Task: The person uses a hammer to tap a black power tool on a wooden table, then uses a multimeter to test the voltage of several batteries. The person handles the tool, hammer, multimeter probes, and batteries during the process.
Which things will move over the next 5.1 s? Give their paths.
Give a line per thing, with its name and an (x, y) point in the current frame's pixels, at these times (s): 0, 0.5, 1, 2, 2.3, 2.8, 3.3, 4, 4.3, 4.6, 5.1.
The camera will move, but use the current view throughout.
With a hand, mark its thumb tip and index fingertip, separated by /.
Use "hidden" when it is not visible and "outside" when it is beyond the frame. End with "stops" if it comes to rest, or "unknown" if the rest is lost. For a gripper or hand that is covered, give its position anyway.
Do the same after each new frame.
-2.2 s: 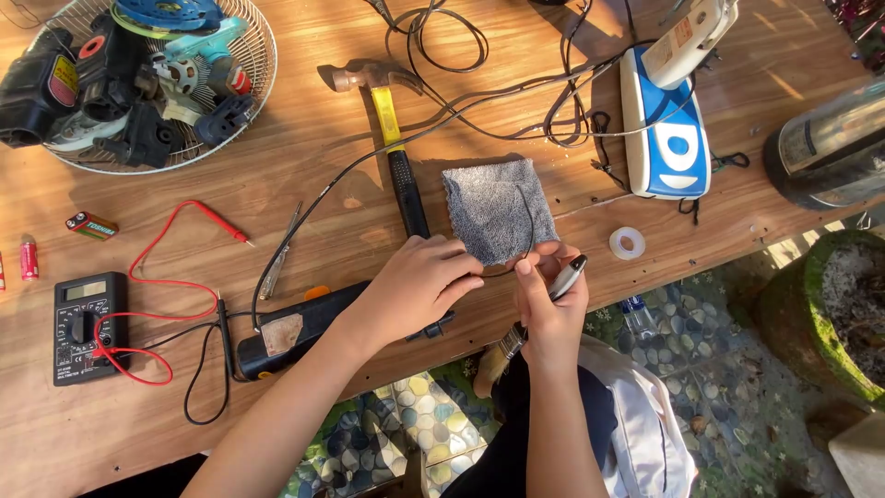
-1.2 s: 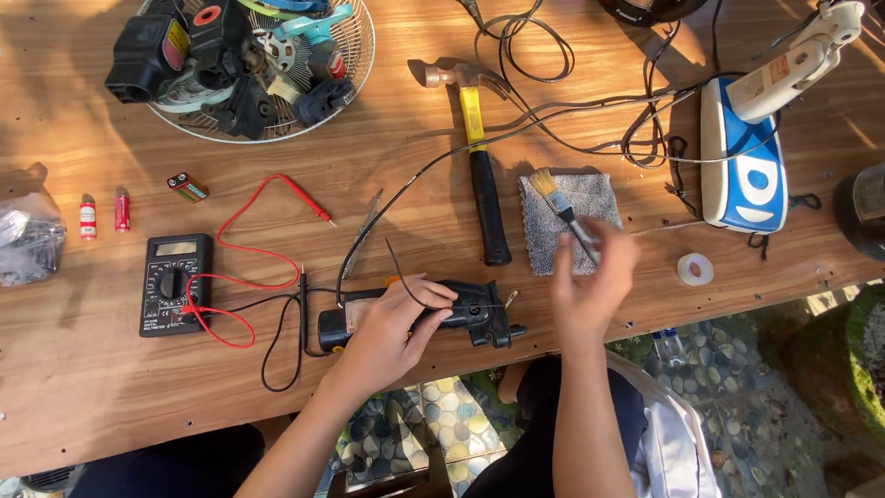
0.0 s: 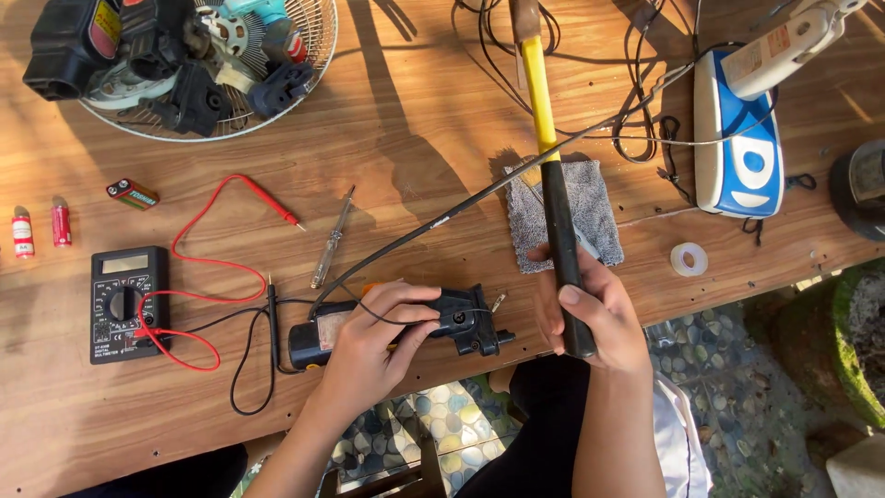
claw hammer with yellow and black handle: (549, 152) (529, 217) (642, 392) (559, 430) (561, 444) (563, 469) (518, 447) (534, 462) (556, 475) (533, 408) (539, 372)
short black wire with metal terminal: (408, 322) (391, 319) (393, 321) (398, 314) (403, 315) (402, 313) (388, 317) (390, 319) (388, 328) (389, 328) (381, 330)
left hand: (433, 323)/(437, 316) (425, 322)/(433, 316) (421, 331)/(429, 327) (420, 318)/(420, 316) (421, 315)/(416, 316) (419, 315)/(418, 312) (421, 317)/(423, 319) (413, 318)/(415, 316) (411, 322)/(413, 324) stops
right hand: (560, 292)/(530, 260) (556, 334)/(553, 316) (633, 474)/(620, 484) (550, 479)/(529, 474) unknown

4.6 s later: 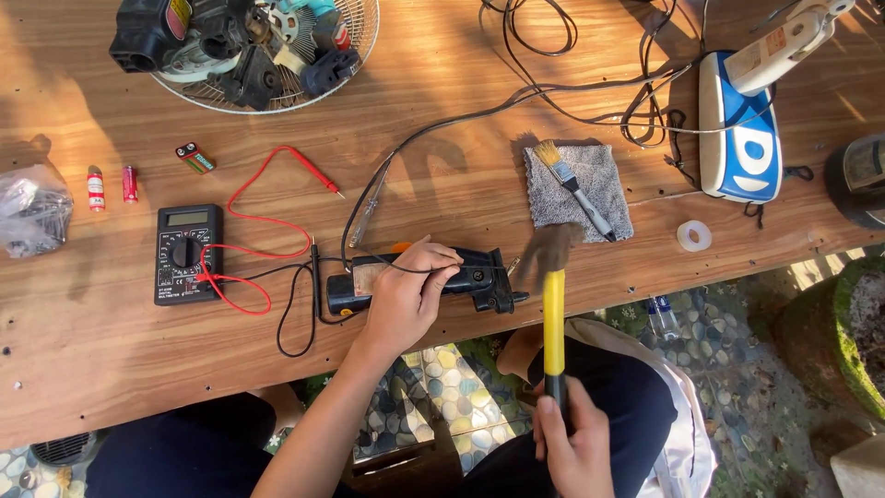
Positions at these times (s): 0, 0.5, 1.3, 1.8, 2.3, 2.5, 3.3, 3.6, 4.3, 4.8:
claw hammer with yellow and black handle: (555, 353) (558, 327) (554, 335) (565, 321) (569, 315) (570, 308) (573, 296) (559, 342) (538, 370) (530, 377)
black corded power tool with orange trim: (423, 282) (422, 281) (422, 279) (418, 277) (416, 279) (419, 277) (422, 274) (421, 276) (402, 271) (402, 271)
short black wire with metal terminal: (431, 270) (424, 271) (428, 272) (420, 269) (418, 267) (421, 266) (424, 253) (422, 250) (513, 184) (504, 173)
left hand: (451, 267)/(453, 268) (449, 267)/(455, 268) (452, 270)/(456, 271) (449, 267)/(452, 268) (447, 266)/(450, 266) (447, 266)/(448, 269) (440, 251)/(448, 250) (443, 244)/(450, 247) (523, 187)/(496, 229) (512, 177)/(494, 211)
right hand: (544, 394)/(534, 398) (545, 380)/(568, 361) (547, 382)/(574, 356) (560, 365)/(589, 333) (583, 354)/(597, 320) (583, 345)/(597, 314) (584, 337)/(588, 323) (558, 392)/(557, 380) (522, 413)/(527, 410) (511, 417)/(518, 426)

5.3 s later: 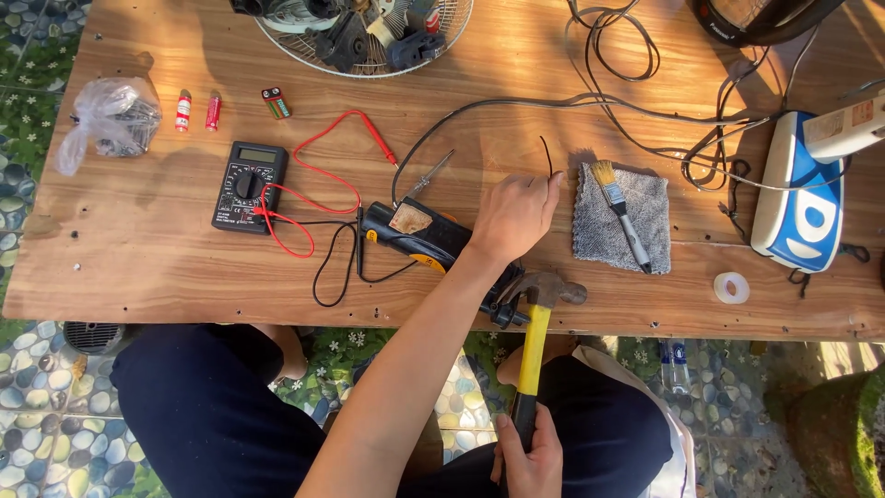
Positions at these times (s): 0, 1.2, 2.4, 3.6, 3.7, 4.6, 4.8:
claw hammer with yellow and black handle: (528, 380) (560, 380) hidden (562, 381) (564, 388) (567, 397) (565, 399)
short black wire with metal terminal: (550, 176) (552, 173) (555, 172) (556, 167) (553, 169) (563, 168) (574, 176)
left hand: (558, 181)/(536, 210) (562, 182)/(542, 210) (563, 171)/(544, 215) (557, 172)/(540, 211) (553, 173)/(537, 212) (559, 175)/(556, 202) (569, 182)/(563, 206)
right hand: (500, 414)/(507, 419) (547, 421)/(545, 422) unknown

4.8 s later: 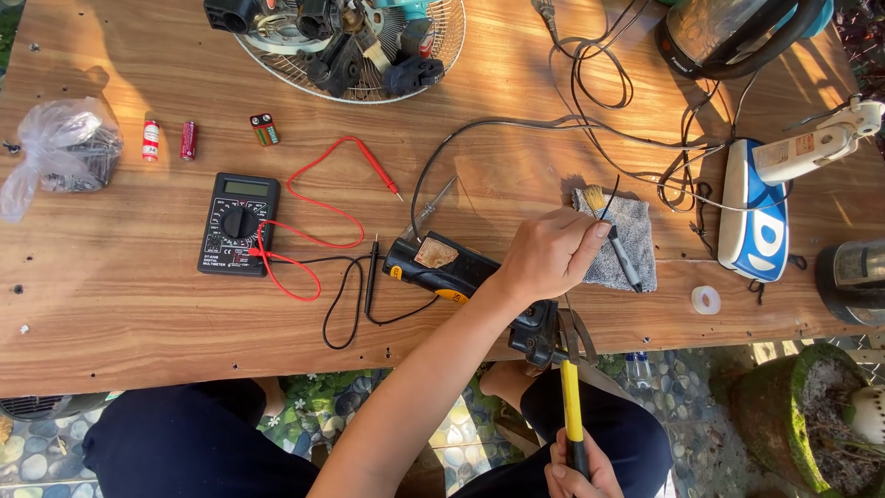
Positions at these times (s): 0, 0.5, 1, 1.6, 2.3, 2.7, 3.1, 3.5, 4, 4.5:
claw hammer with yellow and black handle: (573, 422) (563, 428) (566, 423) (576, 419) (587, 414) (604, 375) (648, 309) (636, 266) (653, 266) (653, 266)
short black wire with metal terminal: (602, 221) (607, 225) (630, 231) (641, 230) (586, 211) (570, 193) (555, 182) (584, 210) (608, 237) (634, 265)
left hand: (601, 229)/(587, 248) (606, 234)/(592, 255) (629, 243)/(610, 259) (643, 240)/(617, 260) (587, 219)/(568, 250) (572, 200)/(554, 237) (562, 185)/(552, 224) (613, 210)/(588, 232) (624, 265)/(591, 264) (621, 304)/(634, 259)

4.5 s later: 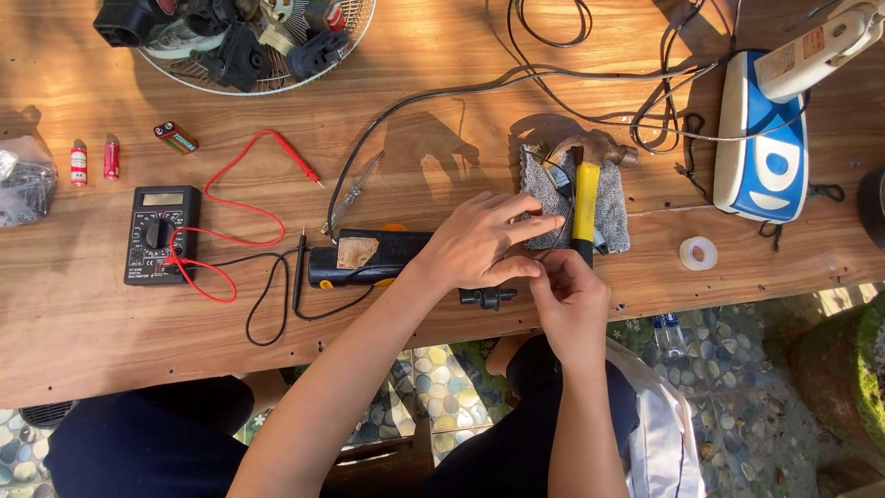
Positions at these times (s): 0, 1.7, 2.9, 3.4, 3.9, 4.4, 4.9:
black corded power tool with orange trim: (404, 260) (404, 260) (349, 280) (335, 307) (342, 298) (364, 266) (356, 256)
short black wire with metal terminal: (564, 228) (552, 259) (527, 240) (500, 320) (504, 355) (507, 282) (473, 204)
left hand: (540, 276)/(563, 220) (488, 489)/(509, 478) (333, 296)/(298, 242) (313, 301)/(276, 269) (315, 296)/(278, 259) (341, 283)/(305, 234) (330, 274)/(286, 225)
right hand: (538, 266)/(534, 269) (543, 260)/(540, 261) (468, 271)/(477, 276) (434, 335)/(432, 328) (401, 335)/(389, 339) (393, 299)/(391, 279) (398, 278)/(401, 278)

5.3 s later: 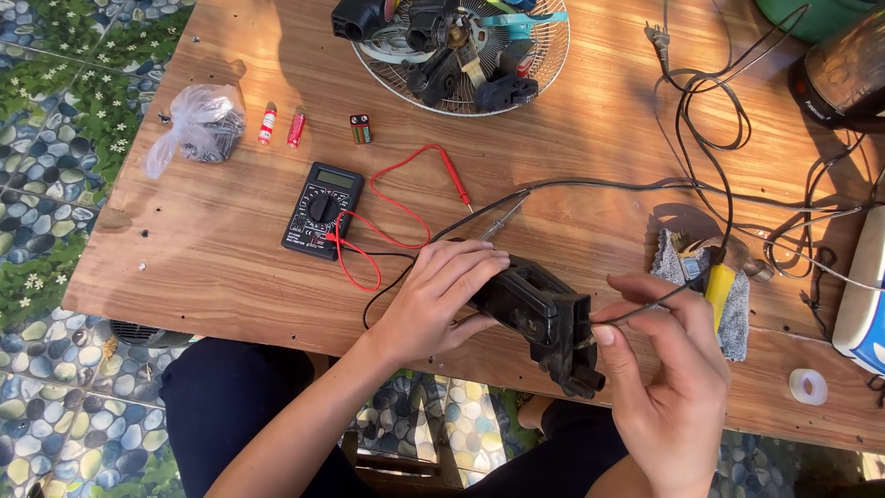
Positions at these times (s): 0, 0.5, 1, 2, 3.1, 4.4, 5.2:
black corded power tool with orange trim: (528, 307) (530, 301) (520, 295) (528, 296) (534, 299) (518, 326) (519, 329)
short black wire with metal terminal: (698, 279) (660, 263) (715, 326) (690, 368) (610, 265) (634, 346) (612, 345)
left hand: (508, 316)/(504, 262) (509, 314)/(504, 260) (502, 303)/(499, 257) (506, 308)/(506, 258) (508, 306)/(507, 257) (497, 325)/(504, 289) (494, 323)/(500, 290)
right hand: (606, 321)/(607, 325) (612, 331)/(610, 333) (583, 320)/(584, 311) (589, 339)/(602, 343) (702, 299)/(671, 315) (642, 361)/(652, 338) (601, 360)/(615, 342)

